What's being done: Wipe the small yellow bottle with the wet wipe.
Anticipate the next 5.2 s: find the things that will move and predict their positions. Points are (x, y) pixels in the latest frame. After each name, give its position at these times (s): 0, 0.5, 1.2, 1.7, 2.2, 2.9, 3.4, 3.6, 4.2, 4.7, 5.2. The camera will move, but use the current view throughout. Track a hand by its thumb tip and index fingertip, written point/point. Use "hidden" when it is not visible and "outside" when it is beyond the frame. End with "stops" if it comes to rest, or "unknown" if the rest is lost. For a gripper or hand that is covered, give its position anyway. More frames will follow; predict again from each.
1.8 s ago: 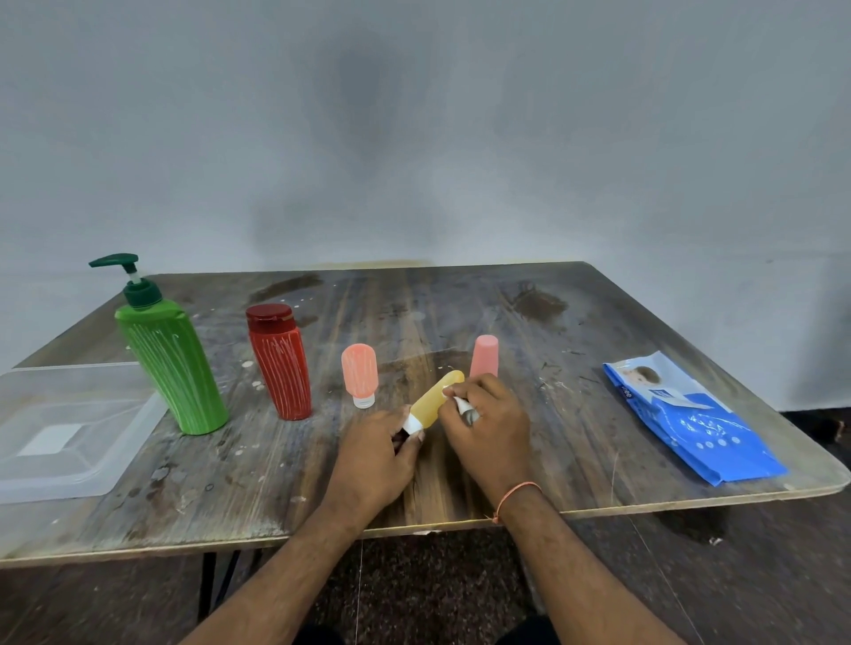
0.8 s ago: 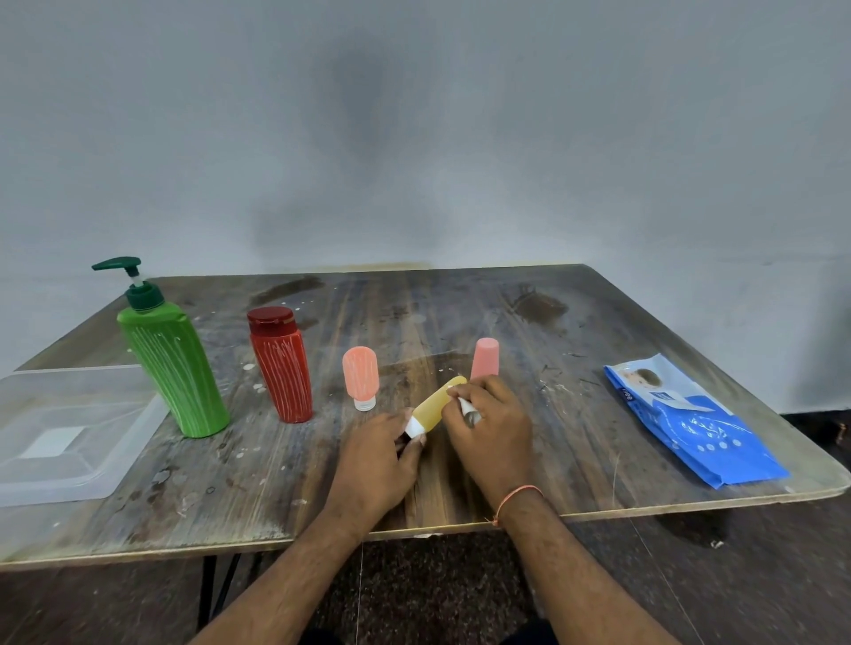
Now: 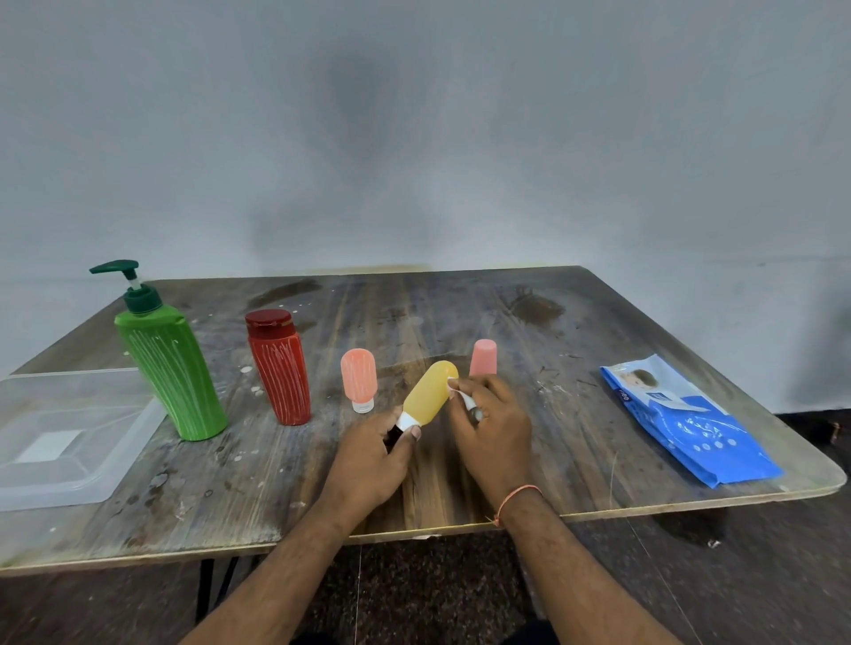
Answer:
white wet wipe: (468, 403) (449, 411) (435, 415) (440, 421) (453, 411) (458, 409) (469, 404) (462, 410) (464, 408) (470, 404) (462, 408)
left hand: (416, 426)/(416, 418) (410, 415)/(412, 429) (412, 417)/(420, 413) (411, 419)/(415, 423) (394, 422)/(400, 437) (393, 426)/(390, 393) (396, 431)/(394, 405) (395, 431)/(394, 402) (396, 431)/(393, 400) (399, 435)/(400, 409) (399, 435)/(400, 408)
right hand: (456, 398)/(453, 384) (438, 407)/(435, 391) (429, 418)/(429, 396) (432, 421)/(433, 405) (440, 409)/(445, 393) (444, 405)/(450, 387) (452, 400)/(459, 382) (447, 405)/(452, 387) (450, 403)/(454, 376) (457, 398)/(463, 372) (449, 403)/(452, 376)

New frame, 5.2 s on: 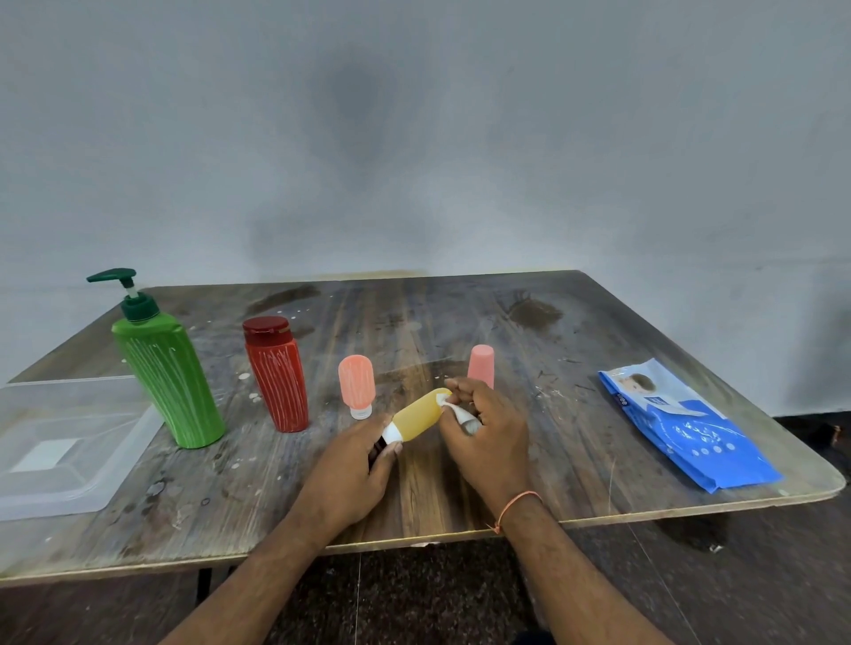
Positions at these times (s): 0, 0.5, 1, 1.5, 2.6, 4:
small yellow bottle: (419, 416) (418, 417) (415, 415) (415, 415) (416, 407) (406, 392)
white wet wipe: (460, 414) (461, 413) (451, 409) (439, 415) (425, 423) (423, 428)
left hand: (397, 441)/(398, 414) (397, 441)/(399, 413) (398, 440)/(398, 412) (405, 440)/(406, 416) (404, 438)/(406, 431) (390, 423)/(398, 436)
right hand: (446, 409)/(450, 381) (448, 412)/(448, 386) (443, 411)/(443, 385) (431, 417)/(429, 391) (421, 429)/(416, 410) (419, 426)/(410, 416)

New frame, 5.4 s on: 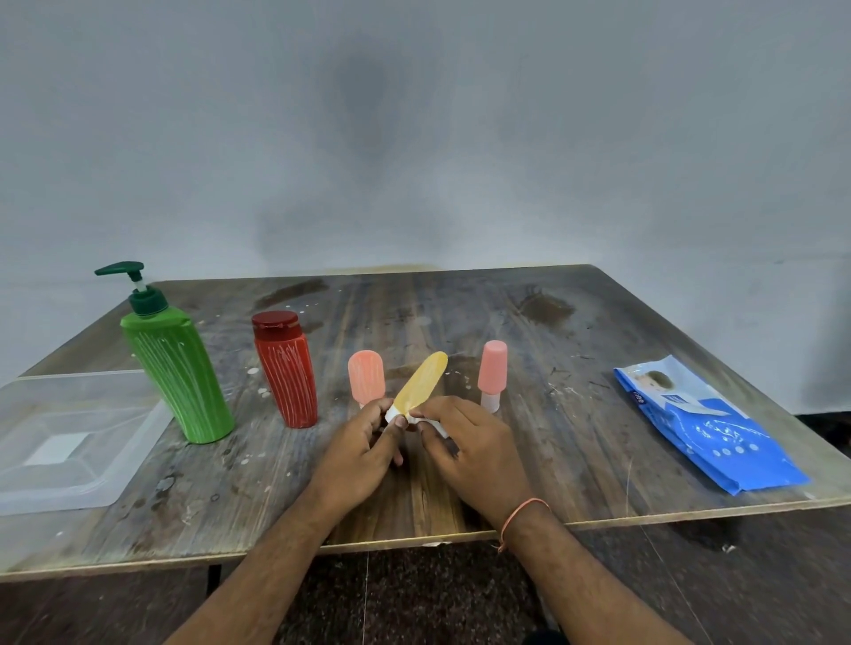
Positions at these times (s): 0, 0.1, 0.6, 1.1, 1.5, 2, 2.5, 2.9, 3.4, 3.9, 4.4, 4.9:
white wet wipe: (432, 424) (431, 424) (421, 408) (437, 423) (438, 426) (439, 423) (440, 429) (441, 426) (432, 440) (441, 427) (432, 434) (439, 429)
left hand: (404, 416)/(413, 404) (407, 419)/(415, 414) (409, 421)/(422, 412) (398, 413)/(411, 420) (401, 415)/(411, 422) (403, 417)/(411, 423) (407, 418)/(414, 418) (410, 424)/(416, 404) (411, 428)/(419, 418) (412, 427)/(414, 420) (412, 430)/(414, 423) (413, 432)/(415, 429)

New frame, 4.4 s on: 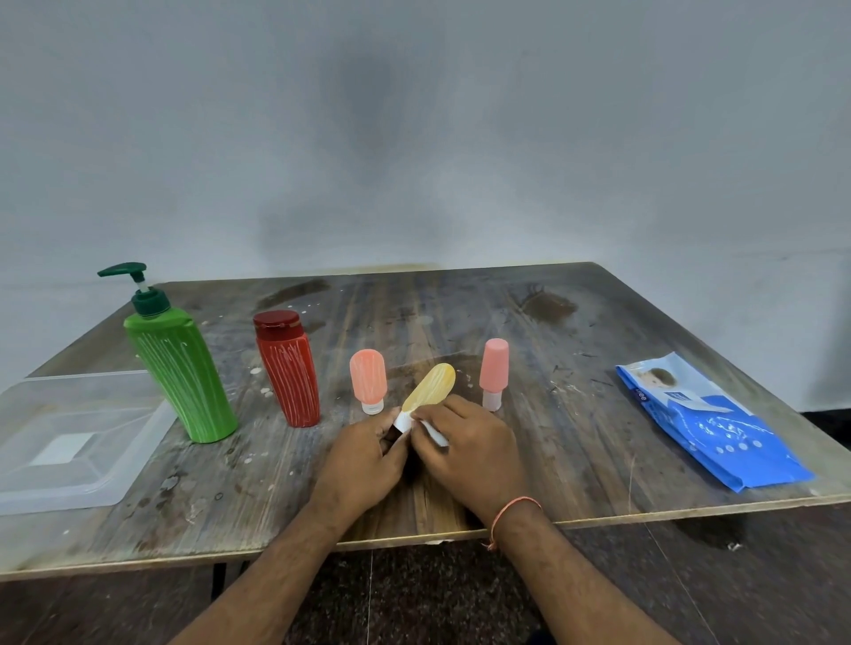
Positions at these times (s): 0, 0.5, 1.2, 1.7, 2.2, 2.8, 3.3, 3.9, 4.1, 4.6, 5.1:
white wet wipe: (433, 432) (441, 428) (441, 425) (438, 429) (444, 422) (446, 420) (445, 413) (446, 415) (437, 416) (445, 415) (441, 407)
left hand: (414, 428)/(416, 422) (415, 431)/(416, 427) (412, 437)/(406, 444) (410, 439)/(404, 453) (414, 436)/(406, 450) (415, 436)/(403, 455) (415, 432)/(404, 451) (411, 426)/(404, 419) (411, 424)/(406, 419) (410, 422)/(410, 437) (408, 418)/(408, 443)
right hand: (423, 421)/(421, 412) (432, 416)/(429, 409) (435, 416)/(431, 410) (429, 423)/(423, 415) (439, 416)/(436, 409) (441, 415)/(439, 413) (440, 413)/(437, 404) (439, 413)/(437, 404) (434, 416)/(431, 406) (438, 411)/(437, 405) (439, 408)/(437, 399)

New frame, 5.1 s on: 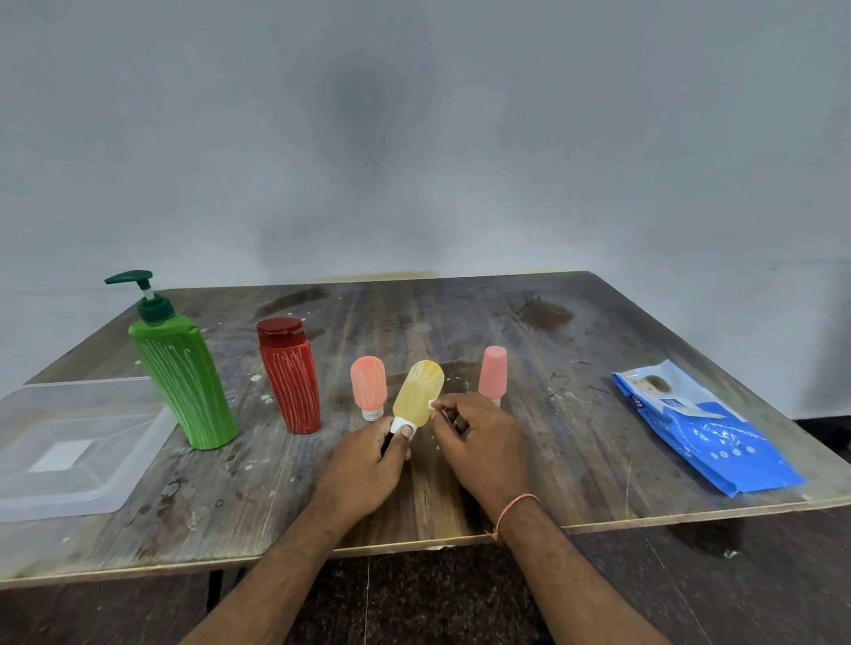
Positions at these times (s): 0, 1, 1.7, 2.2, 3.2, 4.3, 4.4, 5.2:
small yellow bottle: (418, 395) (407, 389) (414, 393) (420, 398) (428, 407) stops
white wet wipe: (441, 414) (432, 418) (436, 421) (456, 421) stops
left hand: (408, 425)/(408, 449) (401, 418)/(406, 444) (407, 425)/(406, 439) (413, 429)/(406, 439) (417, 435)/(408, 441) stops
right hand: (439, 414)/(437, 406) (428, 417)/(423, 406) (438, 409)/(439, 403) (443, 414)/(445, 408) stops

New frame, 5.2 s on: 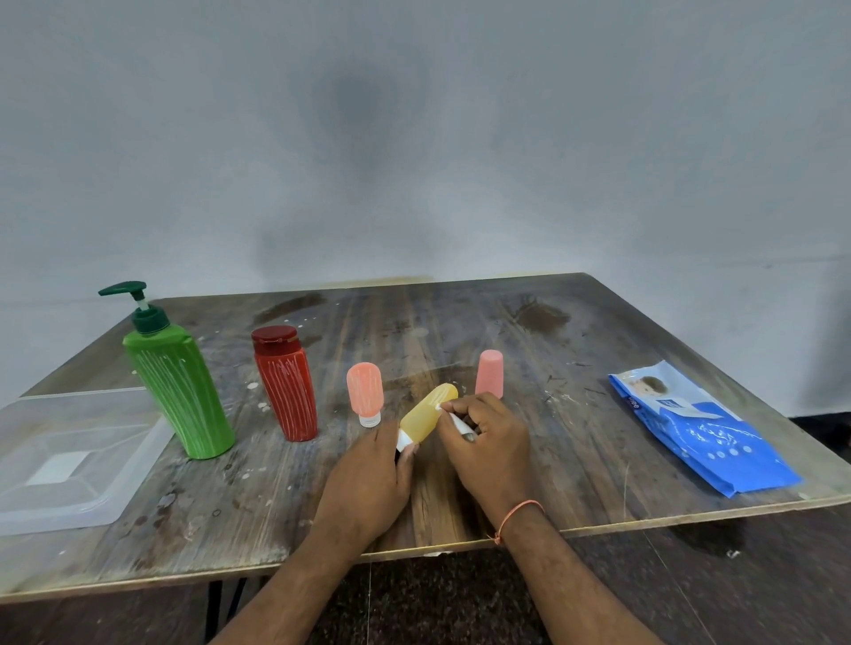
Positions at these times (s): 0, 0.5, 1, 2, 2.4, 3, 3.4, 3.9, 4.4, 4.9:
white wet wipe: (457, 422) (459, 425) (461, 424) (463, 425) (444, 440) (442, 442) (451, 425) (467, 420) stops
right hand: (445, 417)/(445, 413) (448, 420)/(447, 417) (447, 416)/(448, 412) (450, 418)/(446, 415) (429, 433)/(427, 431) (429, 434)/(424, 431) (439, 421)/(435, 414) (454, 412)/(454, 408) (456, 409)/(454, 403) (459, 411)/(457, 411)

